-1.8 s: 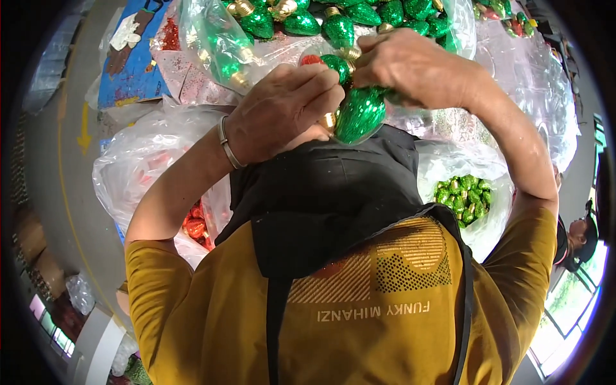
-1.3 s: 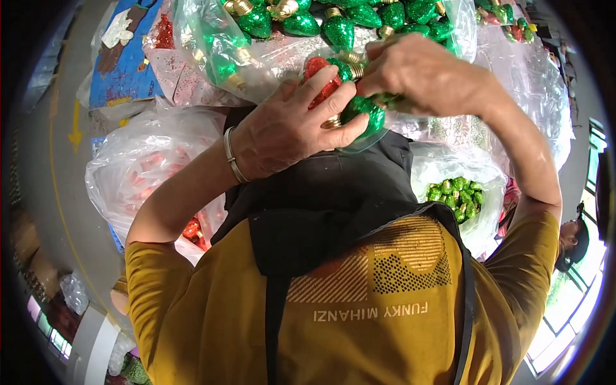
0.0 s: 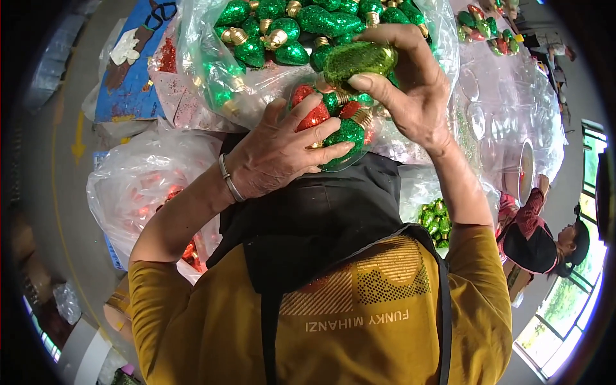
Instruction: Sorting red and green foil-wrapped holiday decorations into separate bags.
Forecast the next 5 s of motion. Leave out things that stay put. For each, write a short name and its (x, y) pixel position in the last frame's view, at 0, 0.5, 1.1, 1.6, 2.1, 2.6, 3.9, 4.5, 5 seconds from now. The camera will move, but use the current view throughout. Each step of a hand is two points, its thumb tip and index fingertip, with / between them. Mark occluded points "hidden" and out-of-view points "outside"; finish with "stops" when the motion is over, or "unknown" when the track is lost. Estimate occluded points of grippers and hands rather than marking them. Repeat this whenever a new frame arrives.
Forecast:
clear plastic tub: (332, 130) (330, 124) (338, 115) (377, 114) (519, 55) (461, 25) hidden hidden hidden
lime green glitter bulb ornament: (358, 62) (345, 82) (349, 81) (390, 93) (544, 60) (485, 21) hidden hidden hidden
dark green glitter bulb ornament: (342, 142) (338, 135) (348, 131) (375, 128) hidden hidden hidden hidden hidden
clear plastic tub: hidden hidden hidden hidden hidden hidden (398, 105) (349, 114) (334, 100)
left hand: (313, 169)/(342, 148) (323, 162)/(340, 131) (330, 150)/(349, 117) (355, 140)/(390, 105) (258, 104)/(256, 82) (169, 160)/(162, 155) (200, 159)/(196, 151) (337, 56)/(356, 46) (145, 179)/(148, 171)
right hand: (342, 91)/(358, 46) (357, 101)/(361, 73) (359, 148)/(362, 127) (376, 181)/(376, 161) (524, 72)/(532, 76) (464, 22)/(466, 18) (441, 144)/(450, 139) (376, 138)/(382, 128) (428, 99)/(426, 90)

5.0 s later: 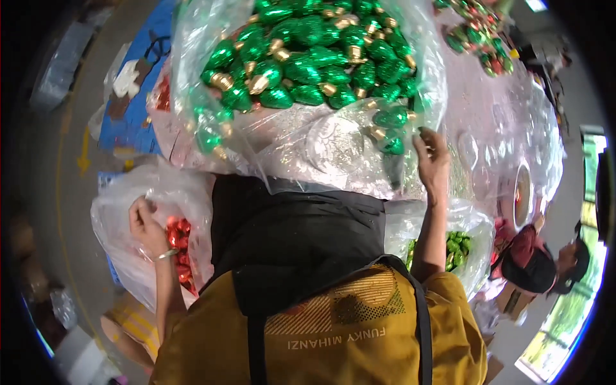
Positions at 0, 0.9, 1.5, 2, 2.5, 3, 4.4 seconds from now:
clear plastic tub: (335, 142) (335, 142) (335, 142) (335, 142) (335, 142) (335, 142) (308, 146)
dark green glitter bulb ornament: hidden (428, 150) (327, 130) stops
red glitter bulb ornament: hidden hidden (116, 199) (326, 120) (313, 157) stops
lime green glitter bulb ornament: hidden hidden hidden hidden hidden (452, 187) (307, 138)
left hand: (149, 199)/(152, 192) (192, 223)/(194, 216) (133, 211)/(121, 191) (360, 146)/(372, 106) (309, 169)/(321, 154) (283, 171)/(296, 162) (284, 178)/(302, 175)
right hand: (422, 141)/(421, 132) (422, 154)/(435, 144) (468, 153)/(475, 145) (462, 214)/(462, 214) (406, 256)/(408, 258) (450, 197)/(466, 175) (320, 141)/(332, 127)

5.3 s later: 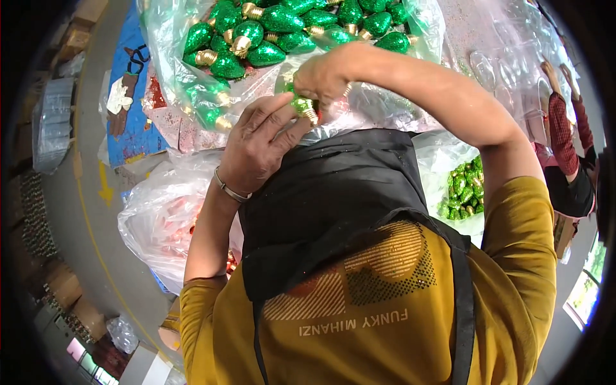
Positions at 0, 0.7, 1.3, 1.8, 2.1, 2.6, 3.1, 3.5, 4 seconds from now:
lime green glitter bulb ornament: (302, 102) (284, 89) (284, 89) (284, 89) (284, 89) (284, 89) hidden hidden hidden
lime green glitter bulb ornament: hidden hidden (479, 168) (425, 65) (418, 71) (398, 88) (385, 97) (375, 101) (361, 97)
red glitter bulb ornament: hidden hidden hidden hidden hidden (142, 126) (317, 67) (318, 55) (320, 42)
dark green glitter bulb ornament: (394, 43) (394, 43) (394, 43) (394, 43) (392, 41) (364, 79) (350, 100) (341, 109) (327, 107)
left hand: (283, 134)/(308, 121) (224, 113)/(246, 96) (178, 214)/(175, 207) (221, 224)/(216, 226) (233, 233)/(230, 231) (153, 139)/(116, 116) (319, 78)/(321, 48) (286, 75)/(290, 66) (285, 69)/(288, 66)
right hand: (323, 124)/(321, 98) (501, 175)/(498, 178) (469, 163)/(470, 162) (416, 70)/(415, 51) (403, 54)/(399, 29) (373, 98)/(364, 43) (371, 116)/(341, 75) (365, 121)/(327, 83) (355, 121)/(315, 81)

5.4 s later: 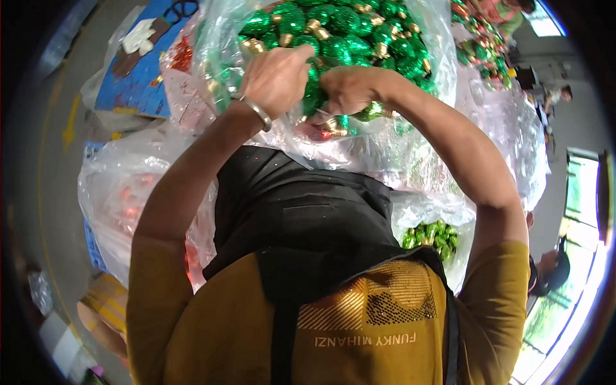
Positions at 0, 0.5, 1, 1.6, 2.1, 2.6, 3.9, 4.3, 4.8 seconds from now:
lime green glitter bulb ornament: (370, 110) (362, 90) (333, 129) (330, 130) (337, 128) stops
dark green glitter bulb ornament: (313, 94) hidden hidden (316, 108) (307, 99) stops
lime green glitter bulb ornament: hidden hidden hidden hidden hidden hidden (381, 122) (383, 124) (429, 140)
red glitter bulb ornament: hidden hidden hidden hidden hidden hidden (156, 134) (338, 130) (333, 130)
left hand: (307, 67)/(307, 55) (335, 139)/(334, 116) (307, 141)/(309, 128) (327, 109)/(326, 94) (309, 126)/(346, 97) (326, 100)/(354, 66) (178, 153)/(140, 96) (317, 138)/(347, 106) (309, 142)/(333, 121)
right hand: (326, 118)/(336, 101) (357, 68)/(356, 58) (332, 135)/(328, 124) (339, 132)/(335, 111) (452, 227)/(451, 232) (399, 247)/(404, 245) (377, 129)/(388, 118) (380, 130)/(390, 118) (442, 103)/(434, 72)

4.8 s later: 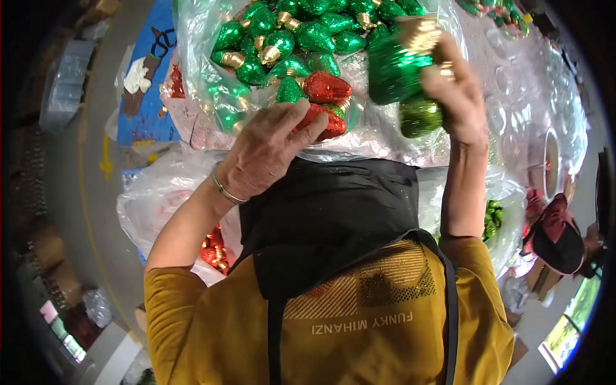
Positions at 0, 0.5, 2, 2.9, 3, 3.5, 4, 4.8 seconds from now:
clear plastic tub: (318, 108) (326, 108) (328, 114) (322, 107) (322, 106) (316, 98) (315, 102) (484, 37)
lime green glitter bulb ornament: (422, 114) (382, 109) hidden (300, 72) (305, 74) (315, 58) (428, 27) (506, 28)
dark green glitter bulb ornament: (397, 65) (332, 95) (344, 100) (344, 100) (344, 100) (344, 100) hidden hidden
clear plastic tub: hidden hidden hidden hidden hidden hidden (540, 62) (512, 50)
left hand: (299, 140)/(317, 114) (310, 140)/(326, 116) (329, 160)/(349, 126) (326, 149)/(331, 118) (326, 145)/(331, 113) (325, 107)/(326, 63) (317, 107)/(324, 59) (159, 182)/(156, 183)
right hand: (424, 65)/(409, 29) (325, 87)/(320, 54) (275, 72)/(284, 50) (333, 74)/(324, 51) (338, 74)/(329, 47) (337, 76)/(332, 62) (350, 113)/(348, 102) (496, 39)/(501, 39)

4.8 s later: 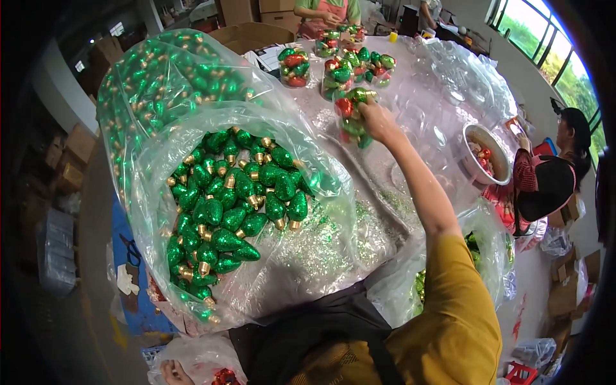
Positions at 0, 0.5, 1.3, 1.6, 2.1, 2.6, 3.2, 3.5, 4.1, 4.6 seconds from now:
clear plastic tub: (356, 117) (325, 100) stops
clear plastic tub: (382, 107) (383, 102) (355, 263) (296, 261) (289, 263) stops
plastic bag of red ornaments: (197, 364) (197, 364) (197, 364) outside (217, 369) (203, 378) stops
red glitter bulb ornament: hidden hidden hidden hidden hidden hidden (172, 348) (180, 326) (198, 282) (222, 278)
left hand: (175, 361)/(174, 362) (192, 381)/(189, 382) outside (232, 376)/(216, 371) (166, 333)/(163, 330) (219, 359)/(213, 354) (178, 334)/(165, 332) (205, 253)/(198, 226) (194, 255)/(182, 243) (216, 247)/(201, 222)
right hand: (359, 118)/(362, 113) (377, 95)/(377, 80) (322, 247)/(329, 242) (298, 275)/(298, 267) (285, 279)/(273, 266) (274, 293)/(257, 271) (313, 275)/(309, 254) (444, 240)/(449, 237) (428, 264)/(436, 263) (351, 280)/(348, 276)

